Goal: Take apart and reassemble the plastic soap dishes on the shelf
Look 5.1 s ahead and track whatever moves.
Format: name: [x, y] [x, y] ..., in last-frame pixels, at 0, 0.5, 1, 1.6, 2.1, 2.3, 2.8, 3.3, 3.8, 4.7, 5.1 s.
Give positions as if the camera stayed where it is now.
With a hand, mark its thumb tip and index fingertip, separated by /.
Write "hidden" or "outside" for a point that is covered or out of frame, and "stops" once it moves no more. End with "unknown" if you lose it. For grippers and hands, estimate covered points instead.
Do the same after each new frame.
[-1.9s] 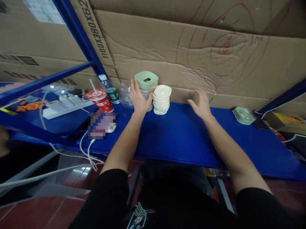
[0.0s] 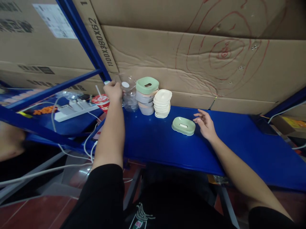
green slotted soap tray: [184, 126] [183, 126] [184, 125] [186, 121] [166, 89] [143, 74] [149, 82] stops
clear soap dish lid: [124, 84] [130, 91] stops
cream soap dish base: hidden hidden hidden [184, 129] [184, 129] [184, 129] [183, 128] [182, 126] [172, 93] [164, 95] [164, 95]
left hand: [122, 83]/[121, 85] [118, 78]/[118, 79] [180, 133]/[180, 114] [180, 127]/[179, 114] [164, 105]/[153, 90] [148, 88]/[131, 75] [151, 88]/[138, 76] [171, 112]/[169, 108] [162, 106]/[161, 105] [163, 108]/[162, 109] [167, 115]/[167, 112]
right hand: [197, 119]/[197, 110] [186, 130]/[187, 117] [184, 135]/[186, 116] [191, 125]/[192, 114] [195, 122]/[196, 108] [190, 124]/[192, 110] [185, 136]/[183, 123] [189, 134]/[188, 132] [172, 103]/[174, 101] [177, 106]/[185, 93] [204, 116]/[210, 109]

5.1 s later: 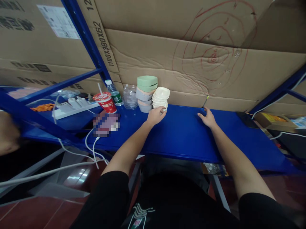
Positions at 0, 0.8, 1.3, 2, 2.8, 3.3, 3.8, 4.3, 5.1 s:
green slotted soap tray: [147, 81] [147, 81] [147, 81] [147, 81] [147, 81] [147, 78] [153, 84] [181, 113] [180, 120]
cream soap dish base: [162, 94] [162, 94] [162, 94] [169, 91] [182, 121] [182, 121] [181, 121] [184, 123] hidden
left hand: [165, 112]/[165, 109] [159, 115]/[158, 115] [161, 107]/[158, 101] [169, 102]/[171, 98] [160, 92]/[153, 86] [149, 86]/[138, 75] [158, 101]/[144, 82] [178, 122]/[174, 111] [176, 128]/[176, 119]
right hand: [198, 113]/[203, 107] [198, 121]/[199, 116] [198, 121]/[199, 116] [197, 121]/[198, 116] [189, 124]/[188, 119] [189, 124]/[188, 119] [186, 124]/[185, 118] [192, 114]/[189, 105] [187, 118]/[186, 114]

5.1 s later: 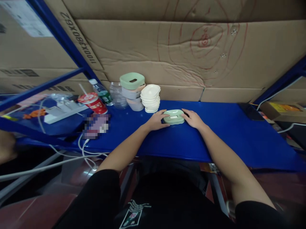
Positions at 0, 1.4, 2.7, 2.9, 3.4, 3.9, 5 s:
green slotted soap tray: [174, 117] [173, 117] [173, 117] [173, 117] [173, 117] [173, 117] [227, 110]
clear soap dish lid: hidden [104, 77] [172, 112] [172, 113] [172, 114] [172, 114] [226, 107]
left hand: [169, 126]/[169, 116] [109, 76]/[102, 75] [165, 112]/[163, 111] [166, 112]/[163, 112] [168, 113]/[165, 112] [168, 115]/[165, 113] [165, 112]/[163, 107]
right hand: [181, 114]/[180, 109] [180, 115]/[180, 109] [180, 116]/[181, 104] [180, 117]/[181, 106] [180, 119]/[182, 107] [180, 122]/[180, 110] [204, 107]/[207, 101]

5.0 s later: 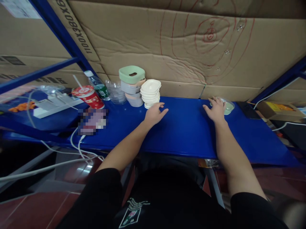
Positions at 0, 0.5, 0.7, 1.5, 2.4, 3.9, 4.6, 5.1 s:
cream soap dish base: [151, 86] [151, 86] [154, 89] [174, 118] [174, 123] hidden hidden hidden
green slotted soap tray: [132, 74] [132, 74] [132, 74] [132, 74] [173, 112] [175, 117] stops
left hand: [166, 109]/[163, 104] [152, 96]/[151, 91] [150, 96]/[151, 93] [151, 92]/[144, 84] [168, 118]/[165, 107] [117, 90]/[112, 85] unknown
right hand: [204, 105]/[207, 99] [208, 104]/[215, 100] [204, 105]/[211, 100] [181, 118]/[180, 114] [188, 106]/[184, 104] [184, 113]/[183, 109] stops

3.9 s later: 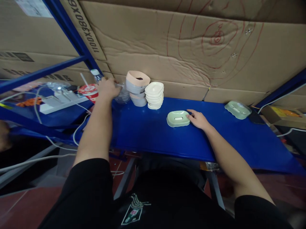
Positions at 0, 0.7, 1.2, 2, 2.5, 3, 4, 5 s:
green slotted soap tray: [178, 118] [178, 118] [178, 118] [178, 118] [178, 119] [179, 118] [178, 118] [201, 108]
clear soap dish lid: [121, 88] [119, 84] [117, 82] [178, 109] [178, 114] [178, 114] [178, 114] [201, 105]
right hand: [187, 115]/[186, 111] [187, 115]/[186, 111] [187, 115]/[186, 111] [183, 116]/[187, 100] [182, 120]/[187, 116] [183, 119]/[185, 111] [183, 123]/[186, 109] [196, 110]/[205, 102]

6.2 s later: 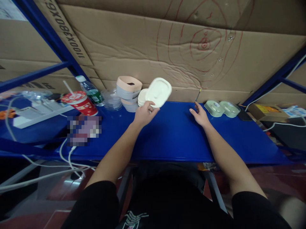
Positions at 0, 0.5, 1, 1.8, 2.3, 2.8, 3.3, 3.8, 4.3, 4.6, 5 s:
cream soap dish base: [158, 92] [171, 123] [170, 128] [170, 128] [170, 128] [170, 128] hidden hidden hidden hidden hidden
pink slotted soap tray: [130, 83] [130, 83] [130, 82] [172, 121] stops
clear soap dish lid: [111, 97] [111, 97] [111, 97] [111, 97] [111, 97] [111, 97] [111, 97] [111, 97] [100, 86] [94, 80] [169, 109]
left hand: [156, 108]/[153, 105] [158, 110]/[156, 109] [134, 88]/[121, 78] [167, 129]/[165, 115] [167, 128]/[166, 115] [166, 130]/[166, 117] [166, 131]/[166, 119] [114, 90]/[105, 89] unknown
right hand: [190, 109]/[194, 101] [180, 120]/[179, 113] [178, 121]/[178, 114] [177, 126]/[176, 115] [176, 128]/[175, 115] [177, 130]/[174, 114] [176, 129]/[174, 116] [177, 125]/[175, 114] [177, 125]/[175, 114] [177, 125]/[175, 114] [177, 123]/[184, 100]

